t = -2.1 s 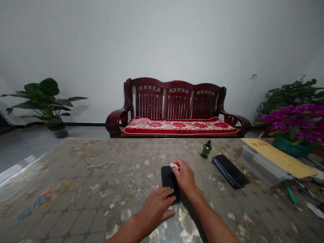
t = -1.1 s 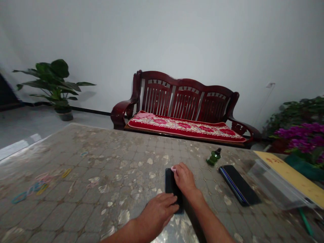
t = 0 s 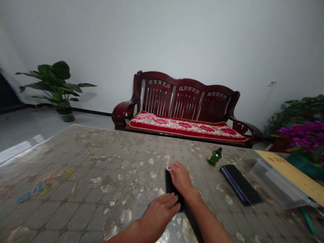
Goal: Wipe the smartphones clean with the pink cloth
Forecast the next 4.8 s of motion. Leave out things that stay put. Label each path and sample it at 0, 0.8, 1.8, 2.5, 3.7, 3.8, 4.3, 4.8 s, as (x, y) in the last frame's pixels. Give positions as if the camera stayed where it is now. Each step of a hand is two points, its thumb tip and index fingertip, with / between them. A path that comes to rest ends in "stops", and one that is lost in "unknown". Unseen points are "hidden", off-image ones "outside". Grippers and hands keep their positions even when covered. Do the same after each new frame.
right hand: (172, 169)/(168, 170) (177, 169)/(172, 170) (178, 171)/(173, 172) (178, 172)/(173, 173) (174, 171)/(169, 172) (173, 171)/(168, 172) (173, 172)/(168, 172) (176, 174)/(170, 175)

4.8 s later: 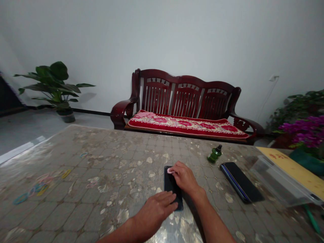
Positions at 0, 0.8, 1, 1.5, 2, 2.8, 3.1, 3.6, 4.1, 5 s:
black smartphone: (173, 187) (172, 186) (173, 186) (173, 185) (172, 186) (171, 184) (173, 175) (168, 169) stops
small pink cloth: (170, 171) (174, 173) (174, 177) (173, 178) (173, 180) (182, 168) (184, 165) (182, 165) (176, 170) (177, 166)
left hand: (170, 211)/(178, 207) (171, 208)/(177, 205) (172, 208)/(177, 206) (170, 210)/(177, 206) (171, 206)/(177, 203) (158, 178)/(176, 167) (163, 181)/(165, 165) (157, 177)/(161, 172) (157, 174)/(162, 171) (157, 173)/(162, 170)
right hand: (174, 173)/(168, 174) (178, 175)/(173, 176) (179, 178)/(174, 180) (177, 178)/(172, 180) (177, 180)/(171, 182) (183, 171)/(180, 168) (183, 168)/(181, 165) (185, 166)/(181, 166) (178, 170)/(175, 172) (179, 168)/(175, 168)

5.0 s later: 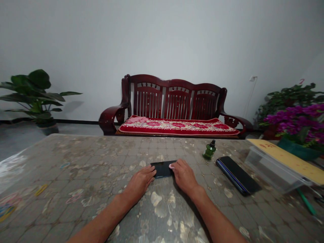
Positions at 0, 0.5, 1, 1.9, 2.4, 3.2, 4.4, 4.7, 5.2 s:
black smartphone: (165, 169) (168, 173) stops
small pink cloth: (172, 166) (172, 167) (172, 167) (176, 165) (176, 166) (178, 167) (172, 175) (181, 169) (177, 169)
left hand: (152, 177)/(157, 173) (156, 181)/(161, 178) stops
right hand: (175, 168)/(171, 169) (176, 170)/(171, 170) (175, 168)/(171, 169) (178, 167)/(175, 168) (179, 168)/(175, 168) (180, 168)/(177, 169) (176, 176)/(173, 177) (182, 171)/(179, 172) (179, 170)/(177, 172)

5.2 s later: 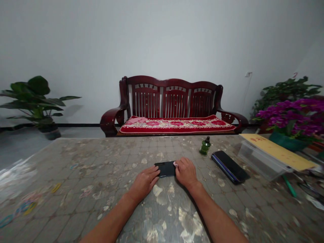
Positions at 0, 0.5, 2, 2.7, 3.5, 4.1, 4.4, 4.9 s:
small pink cloth: (176, 164) (173, 164) (169, 169) (175, 165) (167, 170) (171, 163) (179, 161) (178, 160)
right hand: (177, 165)/(175, 166) (175, 166)/(174, 167) (173, 170)/(170, 170) (176, 167)/(174, 168) (170, 171)/(168, 172) (174, 165)/(171, 165) (180, 162)/(178, 163) (180, 162)/(177, 162)

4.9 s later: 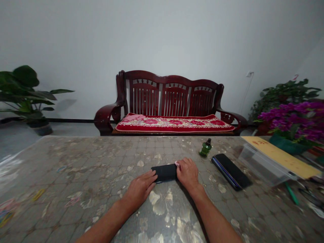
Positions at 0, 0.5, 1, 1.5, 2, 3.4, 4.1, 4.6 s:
small pink cloth: (177, 163) (178, 164) (178, 164) (177, 166) (174, 167) (174, 170) (170, 175) (179, 168)
left hand: (153, 184)/(158, 178) (153, 183)/(158, 178) (153, 183)/(159, 178) (153, 183)/(158, 178) (153, 183)/(159, 178) (153, 182)/(158, 177) (155, 193)/(161, 179) (157, 193)/(159, 179)
right hand: (179, 165)/(176, 165) (180, 165)/(177, 165) (180, 165)/(177, 165) (179, 167)/(177, 168) (176, 170)/(173, 170) (177, 172)/(175, 173) (174, 176)/(170, 177) (181, 169)/(178, 169)

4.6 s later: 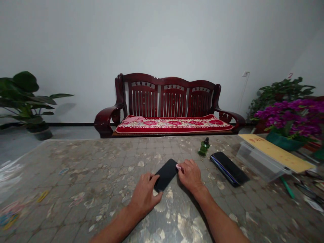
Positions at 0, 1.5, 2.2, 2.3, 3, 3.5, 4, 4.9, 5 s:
black smartphone: (165, 175) (170, 181) stops
small pink cloth: (178, 167) (171, 174) (172, 169) (171, 167) stops
left hand: (158, 191)/(160, 178) (162, 200)/(168, 191) stops
right hand: (180, 168)/(178, 168) (174, 173)/(171, 175) (174, 170)/(171, 171) (174, 168)/(171, 169) (173, 168)/(170, 169) (172, 171)/(169, 171) (172, 172)/(168, 173) (171, 170)/(168, 171) (172, 169)/(168, 170)

